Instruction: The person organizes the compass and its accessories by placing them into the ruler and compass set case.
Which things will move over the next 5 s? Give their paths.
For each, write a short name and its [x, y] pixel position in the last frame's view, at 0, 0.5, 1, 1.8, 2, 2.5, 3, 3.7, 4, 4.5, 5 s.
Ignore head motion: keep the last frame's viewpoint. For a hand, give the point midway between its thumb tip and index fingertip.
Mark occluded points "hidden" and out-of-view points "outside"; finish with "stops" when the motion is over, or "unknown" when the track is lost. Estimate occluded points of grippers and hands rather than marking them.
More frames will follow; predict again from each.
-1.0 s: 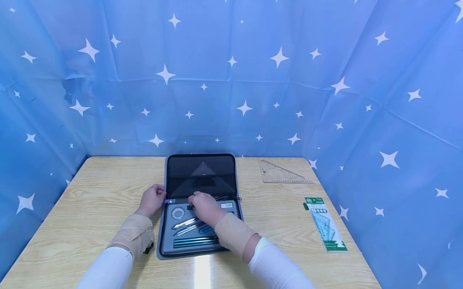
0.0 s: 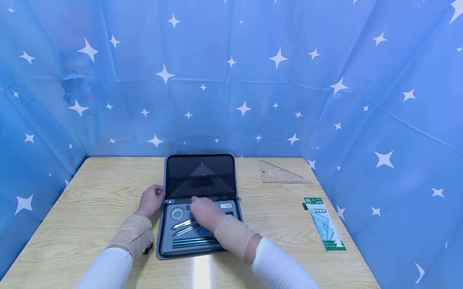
small green lead case: [305, 206] [305, 206] [305, 206] [302, 204] [301, 204] [299, 203] [283, 197] [236, 197] [220, 200] [205, 205] [202, 207]
right hand: [201, 211] [202, 211] [245, 195] [308, 208] [307, 207] [308, 208] [287, 201] [242, 199] [224, 201] [210, 207] [208, 209]

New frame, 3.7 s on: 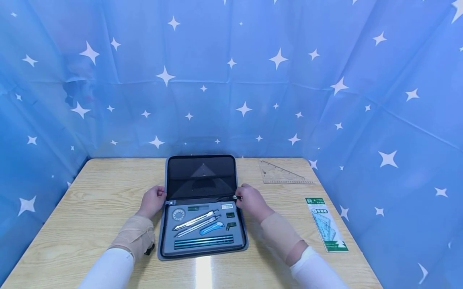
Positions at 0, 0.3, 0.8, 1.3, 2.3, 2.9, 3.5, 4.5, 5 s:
small green lead case: [237, 197] [221, 201] [206, 206] stops
right hand: [243, 199] [225, 202] [211, 207] [209, 209] [208, 209] [210, 210] [226, 199] [329, 223] [329, 226]

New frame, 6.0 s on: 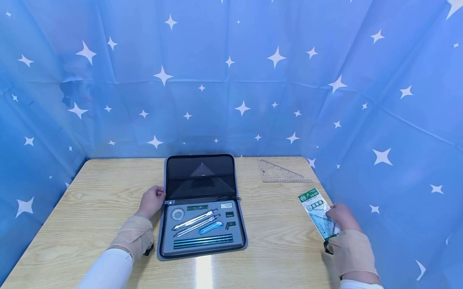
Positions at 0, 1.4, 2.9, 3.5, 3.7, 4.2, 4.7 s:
green and white ruler set packet: hidden [224, 170] [193, 178] [195, 183] stops

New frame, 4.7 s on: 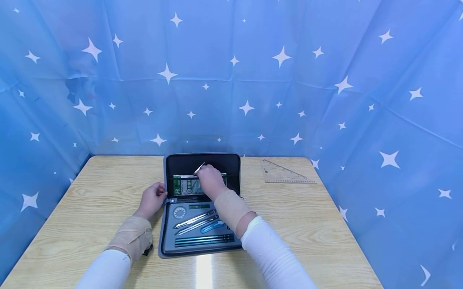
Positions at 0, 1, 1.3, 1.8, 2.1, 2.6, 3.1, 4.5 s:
long clear triangle ruler: [280, 173] [280, 173] [280, 173] [279, 179] [275, 183] [275, 185] [274, 185] [248, 156]
right hand: [204, 177] [269, 172] [277, 180] [274, 188] [277, 186] [294, 185] [291, 186] [267, 159]

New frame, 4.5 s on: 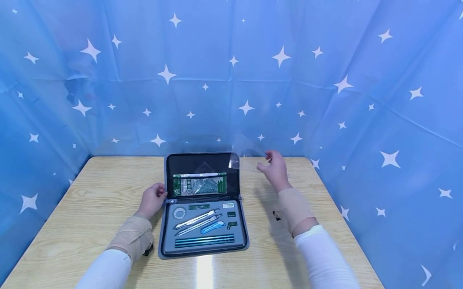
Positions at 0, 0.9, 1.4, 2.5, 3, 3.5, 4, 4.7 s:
long clear triangle ruler: [247, 157] [219, 154] [195, 162] [188, 165] [188, 167] [188, 167] [188, 167] [189, 172]
right hand: [267, 159] [241, 151] [216, 156] [206, 161] [208, 162] [207, 163] [207, 163] [219, 168]

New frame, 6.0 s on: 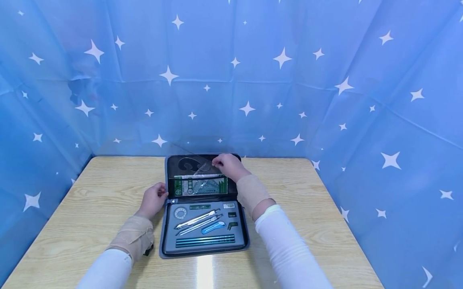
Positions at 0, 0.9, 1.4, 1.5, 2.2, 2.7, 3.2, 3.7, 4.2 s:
long clear triangle ruler: [190, 165] [192, 164] [190, 172] [190, 173] [190, 175] stops
right hand: [219, 165] [222, 166] [220, 172] [220, 172] [221, 175] [231, 174] [231, 176] [230, 181] [202, 168]

